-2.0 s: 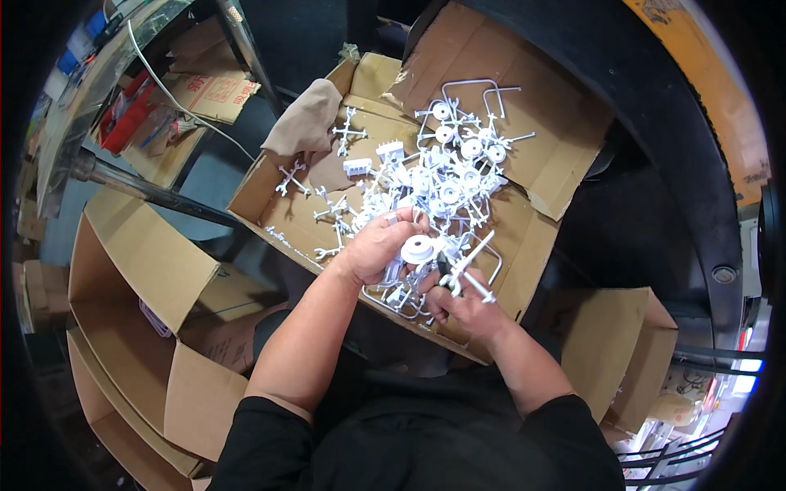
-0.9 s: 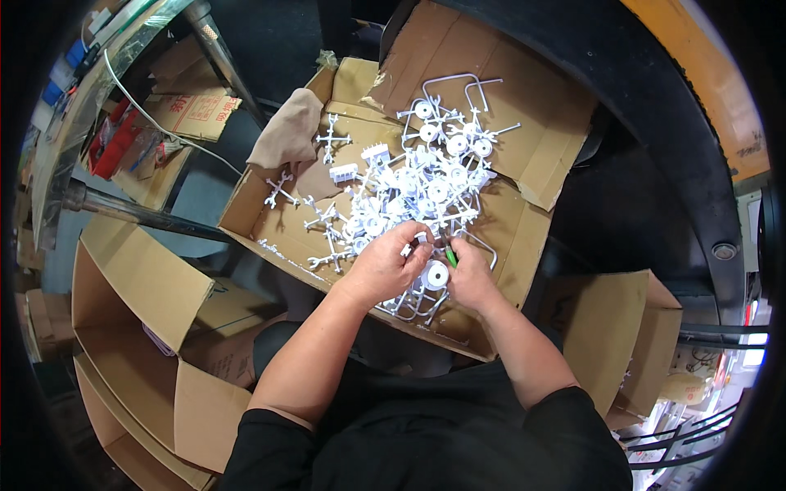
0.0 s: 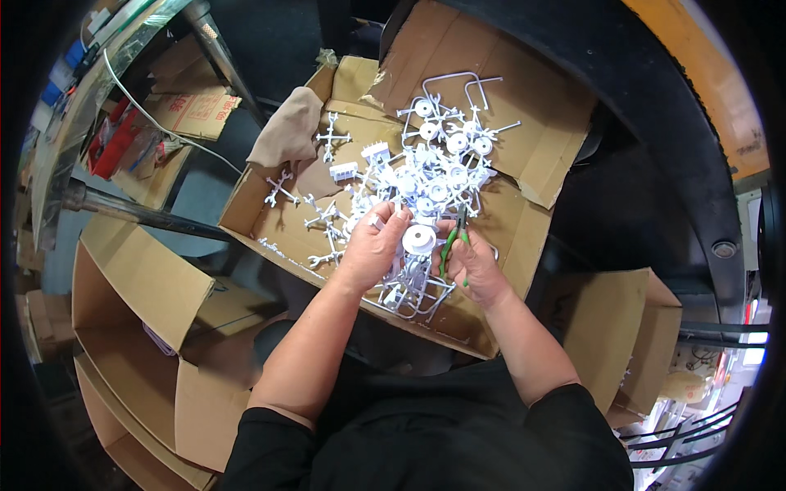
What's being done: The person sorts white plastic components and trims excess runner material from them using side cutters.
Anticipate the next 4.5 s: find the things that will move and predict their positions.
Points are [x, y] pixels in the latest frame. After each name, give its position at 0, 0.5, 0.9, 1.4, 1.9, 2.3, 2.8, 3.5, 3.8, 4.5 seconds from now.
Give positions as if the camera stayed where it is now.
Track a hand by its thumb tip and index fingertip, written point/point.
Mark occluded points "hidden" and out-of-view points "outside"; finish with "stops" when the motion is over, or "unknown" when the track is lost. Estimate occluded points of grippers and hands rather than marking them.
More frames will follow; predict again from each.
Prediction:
green-handled side cutters: [458, 241] [451, 249] [450, 251] [457, 246] [452, 238] [448, 231] [483, 234] [503, 228] [510, 265] [508, 232]
bunch of white plastic wheel-ended parts: [416, 244] [431, 250] [428, 257] [435, 254] [355, 199] [351, 211] [372, 232] [395, 250] [394, 257] [406, 257]
white plastic runner with wheel parts: hidden hidden hidden hidden hidden hidden [459, 231] [466, 226] [471, 213] [452, 233]
left hand: [405, 212]/[410, 219] [430, 228]/[426, 235] [437, 232]/[438, 236] [430, 231]/[436, 229] [324, 166]/[342, 175] [334, 179]/[353, 169] [371, 195]/[381, 196] [403, 213]/[412, 203] [404, 221]/[418, 206] [417, 235]/[427, 214]
right hand: [458, 241]/[438, 228] [430, 260]/[432, 239] [426, 258]/[428, 238] [429, 254]/[445, 232] [385, 238]/[380, 230] [435, 238]/[433, 221] [470, 243]/[468, 226] [485, 232]/[491, 227] [489, 252]/[497, 249] [491, 238]/[495, 219]

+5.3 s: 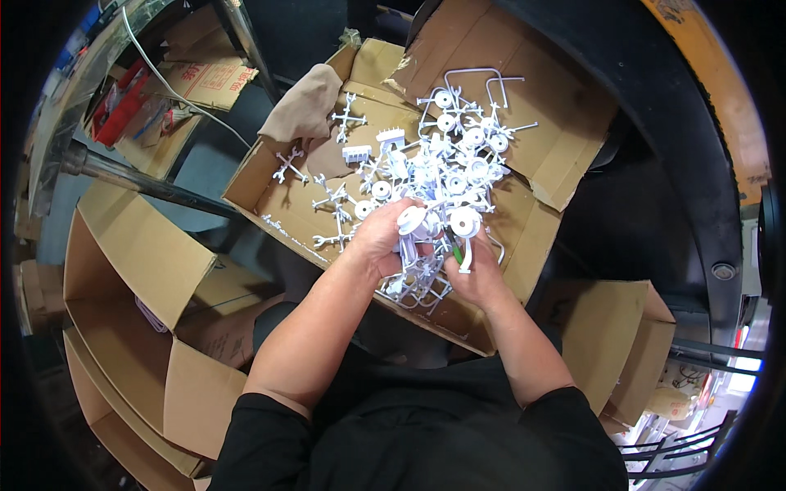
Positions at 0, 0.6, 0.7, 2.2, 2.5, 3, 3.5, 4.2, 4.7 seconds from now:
green-handled side cutters: [454, 248] [455, 251] [454, 252] [514, 233] [509, 239] [477, 242] [458, 248] [459, 252] [478, 230]
bunch of white plastic wheel-ended parts: [411, 230] [415, 230] [415, 230] [426, 261] [430, 264] [431, 246] [433, 252] [434, 253] [434, 240]
white plastic runner with wheel parts: [450, 222] [452, 224] [452, 224] [476, 230] [470, 232] [449, 209] [449, 214] [454, 217] hidden
left hand: [416, 197]/[427, 204] [423, 202]/[432, 208] [422, 203]/[432, 211] [445, 239]/[458, 237] [450, 241]/[457, 253] [436, 218]/[441, 220] [433, 222]/[439, 216] [433, 230]/[437, 226] [434, 224]/[431, 213]
right hand: [454, 256]/[446, 224] [454, 257]/[444, 232] [452, 256]/[445, 234] [490, 237]/[496, 232] [483, 243]/[488, 242] [477, 244]/[477, 212] [459, 252]/[459, 219] [449, 254]/[452, 241] [464, 235]/[462, 236]

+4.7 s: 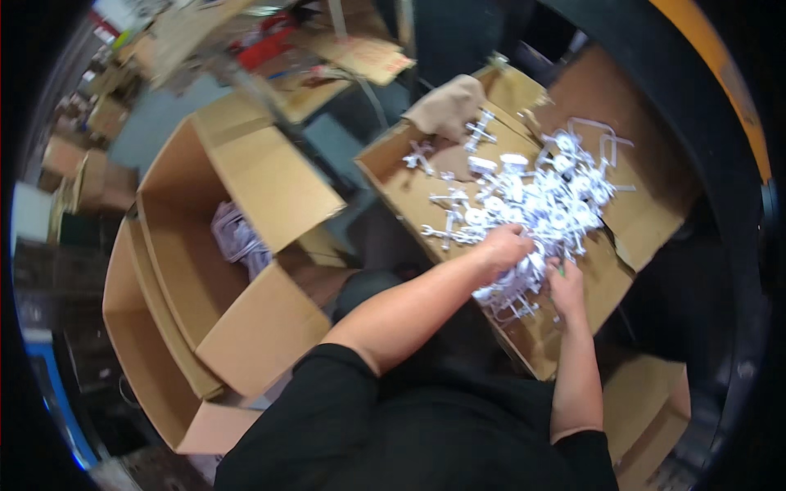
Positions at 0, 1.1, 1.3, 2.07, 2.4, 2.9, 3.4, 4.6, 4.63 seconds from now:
green-handled side cutters: [561, 268] [547, 289] [548, 292] [534, 296] [524, 295] [545, 281] [565, 288] [534, 280] [535, 281]
bunch of white plastic wheel-ended parts: [526, 263] [143, 315] [128, 332] hidden hidden hidden hidden hidden hidden
left hand: [531, 248]/[530, 239] [121, 305]/[134, 276] [110, 316]/[120, 310] [145, 273]/[152, 259] [257, 254]/[263, 233] [526, 252]/[527, 241] [549, 231]/[541, 227] [536, 214]/[540, 224] [537, 217]/[541, 228]
right hand: [549, 268]/[546, 268] [538, 291]/[539, 285] [539, 292]/[540, 286] [522, 300]/[524, 294] [516, 301]/[519, 287] [546, 285]/[547, 272] [573, 268]/[567, 256] [523, 285]/[535, 255] [524, 284]/[535, 256]

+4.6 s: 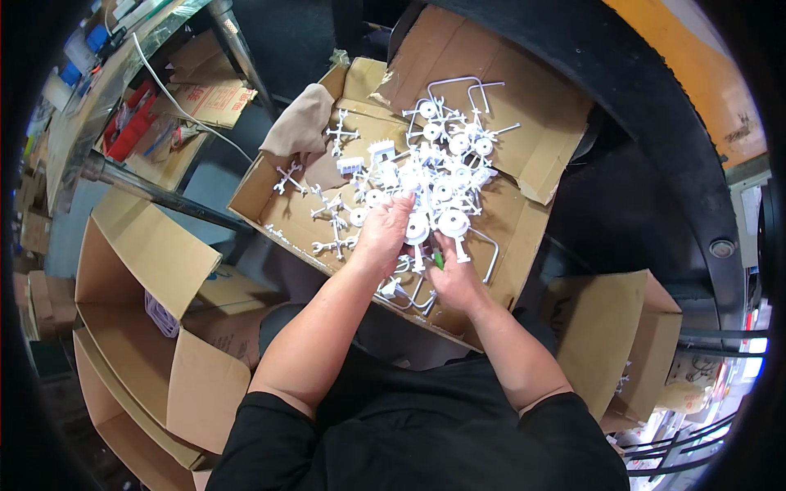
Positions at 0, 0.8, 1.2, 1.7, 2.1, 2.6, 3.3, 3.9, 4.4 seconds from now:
green-handled side cutters: [436, 255] [456, 234] [487, 229] [464, 235] [440, 252] [458, 231] [464, 227] [468, 236] [442, 241]
handful of white plastic disc-and-stem parts: [425, 227] [429, 232] [427, 235] [413, 229] [415, 229] [412, 225] [382, 223] [430, 229] [403, 213]
white plastic runner with wheel parts: hidden hidden hidden hidden hidden hidden [443, 232] [447, 207] [432, 195]
left hand: [409, 194]/[421, 202] [444, 228]/[429, 236] [415, 221]/[414, 195] [403, 195]/[410, 194] [404, 203]/[413, 202] [404, 198]/[409, 202] [389, 186]/[394, 181] [444, 240]/[440, 217] [406, 202]/[411, 200]
right hand: [425, 263]/[428, 231] [436, 241]/[437, 233] [469, 232]/[468, 224] [459, 239]/[458, 217] [440, 259]/[439, 226] [448, 233]/[452, 229] [448, 234]/[445, 217] [455, 225]/[453, 216] [428, 254]/[421, 237]

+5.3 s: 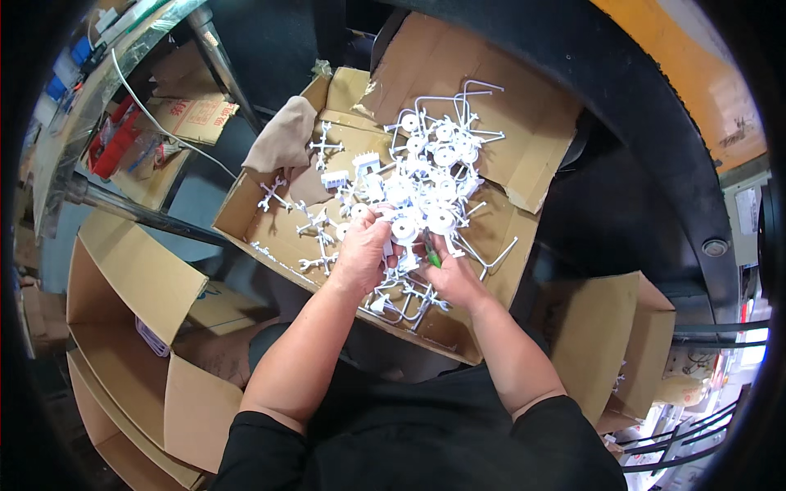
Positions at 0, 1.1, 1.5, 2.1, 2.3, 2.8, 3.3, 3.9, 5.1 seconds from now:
green-handled side cutters: [431, 252] [450, 241] [442, 244] [445, 238] [450, 240] [475, 233] [455, 243] [430, 256] [437, 251]
handful of white plastic disc-and-stem parts: [391, 238] [385, 230] [407, 241] [414, 242] [416, 254] [391, 244] [408, 245] [397, 240] [404, 260]
white plastic runner with wheel parts: [426, 220] [415, 231] [419, 236] [432, 239] [433, 241] [450, 226] [434, 222] [421, 231] hidden
left hand: [390, 223]/[395, 207] [382, 228]/[380, 217] [406, 246]/[411, 237] [429, 237]/[433, 229] [427, 235]/[428, 227] [396, 218]/[393, 208] [416, 227]/[413, 211] [400, 218]/[397, 213] [420, 234]/[403, 210]
right hand: [423, 267]/[420, 236] [448, 256]/[435, 234] [424, 251]/[425, 241] [424, 244]/[420, 229] [430, 242]/[430, 223] [459, 230]/[453, 213] [445, 236]/[441, 214] [428, 264]/[428, 240] [421, 255]/[422, 240]

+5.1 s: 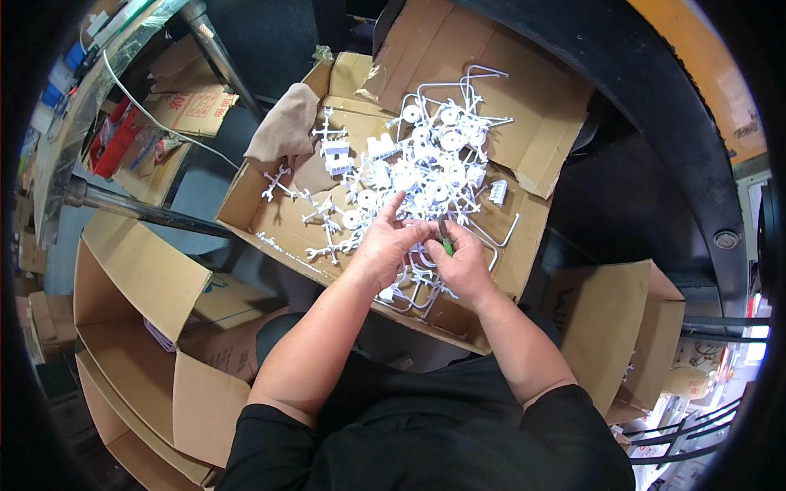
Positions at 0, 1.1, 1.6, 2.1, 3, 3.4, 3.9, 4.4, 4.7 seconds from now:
green-handled side cutters: [445, 239] [461, 247] [441, 255] [438, 257] [432, 261] [445, 242] stops
handful of white plastic disc-and-stem parts: [411, 249] [387, 230] [406, 242] [407, 248] [403, 242] [409, 241] [417, 242] [424, 249] [430, 259]
white plastic runner with wheel parts: hidden [428, 212] [442, 244] [436, 255] [447, 249] [452, 218] [455, 222] [457, 219] hidden
left hand: [427, 222]/[409, 197] [382, 186]/[396, 197] [406, 209]/[411, 226] [413, 215]/[411, 236] [403, 205]/[410, 215] [405, 201]/[414, 217] [409, 206]/[411, 222] [417, 214]/[419, 227] [431, 232]/[424, 226]
right hand: [428, 244]/[429, 228] [456, 240]/[451, 223] [431, 252]/[420, 224] [427, 267]/[417, 244] [419, 270]/[410, 256] [434, 243]/[438, 229] [440, 244]/[446, 222] stops

